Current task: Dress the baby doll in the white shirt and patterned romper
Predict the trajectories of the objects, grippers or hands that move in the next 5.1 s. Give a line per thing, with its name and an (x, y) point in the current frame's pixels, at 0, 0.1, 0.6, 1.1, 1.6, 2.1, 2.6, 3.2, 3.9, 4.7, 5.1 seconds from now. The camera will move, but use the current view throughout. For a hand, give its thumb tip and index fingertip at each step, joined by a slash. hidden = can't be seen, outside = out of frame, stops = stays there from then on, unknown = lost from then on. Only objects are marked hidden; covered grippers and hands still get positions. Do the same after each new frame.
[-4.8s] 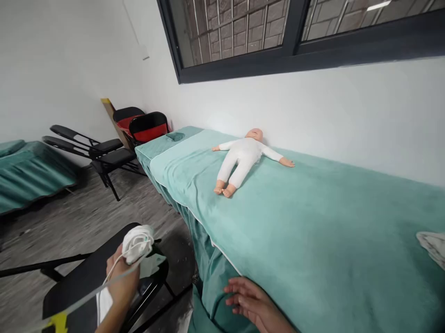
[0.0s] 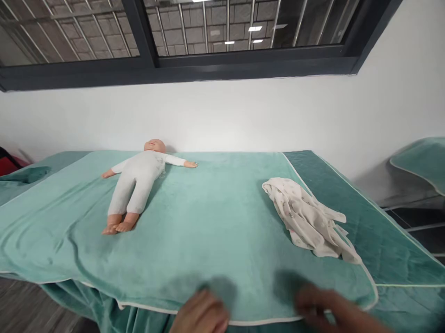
white baby shirt: (311, 220) (311, 220) (314, 228) (339, 153) (256, 174) (180, 217) (169, 229) (191, 232) (194, 229) (208, 216) (217, 229)
patterned romper: (277, 188) (277, 188) (278, 192) (297, 218) (287, 231) (287, 231) (297, 218) (309, 229) (318, 218) stops
left hand: (222, 227)/(222, 221) (244, 242)/(247, 241) (286, 215)/(285, 211) (280, 213)/(280, 213) (236, 185)/(216, 173) (163, 174)/(170, 170) (165, 182)/(171, 181) (198, 190)/(202, 191) (173, 176)/(189, 160) (144, 183)/(154, 172) (188, 197)/(195, 189)
right hand: (302, 310)/(293, 299) (298, 241)/(294, 235) (289, 190)/(295, 193) (351, 93)/(352, 100) (245, 125)/(249, 129) (243, 195)/(242, 172) (286, 189)/(283, 185) (305, 210)/(302, 199) (225, 177)/(222, 178) (289, 181)/(276, 180) (247, 193)/(239, 186)

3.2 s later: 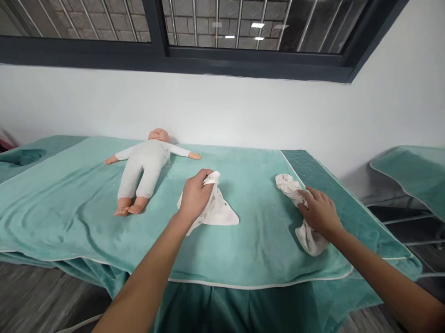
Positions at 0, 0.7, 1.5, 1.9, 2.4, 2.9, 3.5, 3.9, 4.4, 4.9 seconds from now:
white baby shirt: (214, 207) (229, 198) (233, 193) (229, 210) (225, 205) (223, 190) (224, 190) (226, 188) stops
patterned romper: (305, 215) (313, 205) stops
left hand: (214, 176)/(215, 178) (202, 159)/(216, 146) (168, 166)/(177, 156) (198, 184)/(204, 177) (213, 181)/(208, 172) (212, 170)/(205, 165) (220, 179)/(215, 172) (218, 181)/(214, 174) stops
right hand: (301, 200)/(299, 191) (246, 163)/(242, 163) (294, 170)/(282, 170) (252, 183)/(245, 176) (231, 184)/(239, 171) (233, 172)/(237, 163) (231, 179)/(235, 172) (233, 209)/(233, 194) (260, 212)/(256, 215) (279, 184)/(282, 187)

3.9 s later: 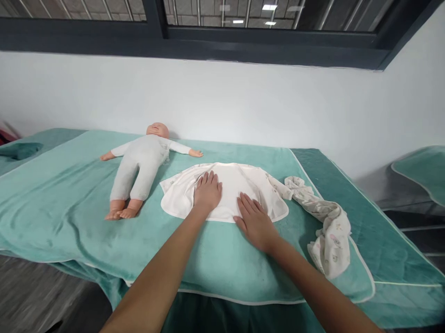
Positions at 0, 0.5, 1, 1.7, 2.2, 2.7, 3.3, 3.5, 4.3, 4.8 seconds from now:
white baby shirt: (228, 191) (230, 193) (230, 194) (230, 193) (230, 194) (222, 195) (214, 194) (214, 194) (224, 194) (219, 193)
patterned romper: (328, 219) (328, 219) (328, 219) (328, 219) (340, 221) (326, 216) stops
left hand: (220, 183)/(216, 174) (219, 183)/(217, 176) (219, 183)/(217, 176) (218, 183)/(217, 177) (218, 183)/(218, 178) (209, 183)/(216, 183) (168, 188)/(166, 183) (171, 188)/(170, 184) (161, 186)/(164, 181) (161, 189)/(166, 185)
right hand: (235, 216)/(236, 199) (265, 222)/(261, 224) (288, 189)/(291, 192) (284, 184)/(292, 174) (298, 187)/(298, 176) (219, 184)/(222, 174) (211, 175)/(217, 166) (209, 174)/(216, 165) (185, 198)/(192, 185) (234, 180)/(240, 172)

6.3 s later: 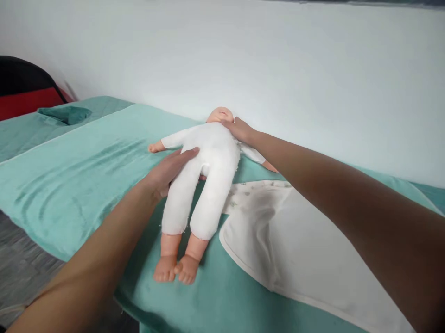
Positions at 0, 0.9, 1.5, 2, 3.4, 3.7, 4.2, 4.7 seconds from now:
baby doll: (210, 153) outside (379, 246) (406, 258) outside outside stops
white baby shirt: (313, 250) (313, 250) (285, 246) (272, 241) (268, 234) (361, 272) (333, 229) (319, 236)
left hand: (201, 147)/(204, 154) (349, 254)/(326, 233) (299, 230)/(300, 226) (258, 205)/(256, 199) (275, 191)/(271, 191) (319, 178)/(321, 186) (432, 283)/(417, 281) (355, 332)/(348, 323)
right hand: (224, 118)/(229, 119) (373, 187)/(372, 159) (286, 195)/(281, 189) (288, 209)/(291, 201) (409, 230)/(384, 216) (405, 238)/(371, 205) (394, 236)/(365, 208) (404, 235)/(384, 217)

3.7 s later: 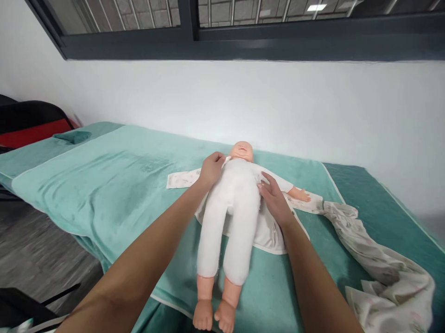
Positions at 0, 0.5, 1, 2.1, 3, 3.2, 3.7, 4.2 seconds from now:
white baby shirt: (261, 217) (225, 183) (222, 191) (238, 184) (242, 188) (235, 181) (235, 187) (234, 189)
left hand: (223, 157)/(225, 162) (232, 188)/(236, 193) (204, 217)/(208, 219) (272, 176)/(279, 173) (267, 176)/(270, 168) (266, 170)/(271, 170) (228, 162)/(235, 162) (237, 162)/(242, 161)
right hand: (259, 182)/(261, 172) (257, 184)/(259, 174) (267, 183)/(267, 178) (284, 183)/(285, 186) (287, 183)/(277, 175) (271, 201)/(262, 180) (245, 209)/(234, 207) (244, 213)/(237, 217)

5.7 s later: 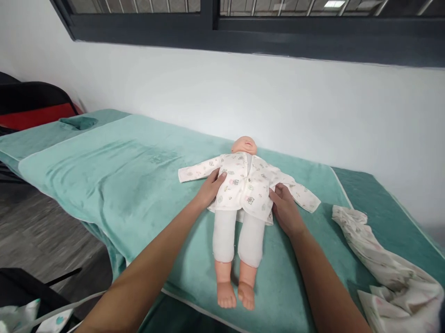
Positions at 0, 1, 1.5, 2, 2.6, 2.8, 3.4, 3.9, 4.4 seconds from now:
white baby shirt: (245, 185) (249, 176) stops
patterned romper: (389, 273) (389, 273) (389, 273) (396, 280) (309, 258) (309, 254) (280, 283) (229, 233) hidden
left hand: (227, 171)/(230, 168) (224, 184)/(225, 182) (218, 186)/(218, 188) (218, 186)/(219, 189) (217, 186)/(218, 188) (216, 186)/(218, 188) (259, 201)/(262, 169) (219, 133)/(199, 132) (207, 187)/(201, 183)
right hand: (268, 187)/(271, 182) (317, 192)/(327, 189) (371, 272)/(384, 253) (359, 283)/(369, 269) (342, 226)/(344, 226) (339, 229)/(347, 235) (273, 182)/(291, 187) unknown

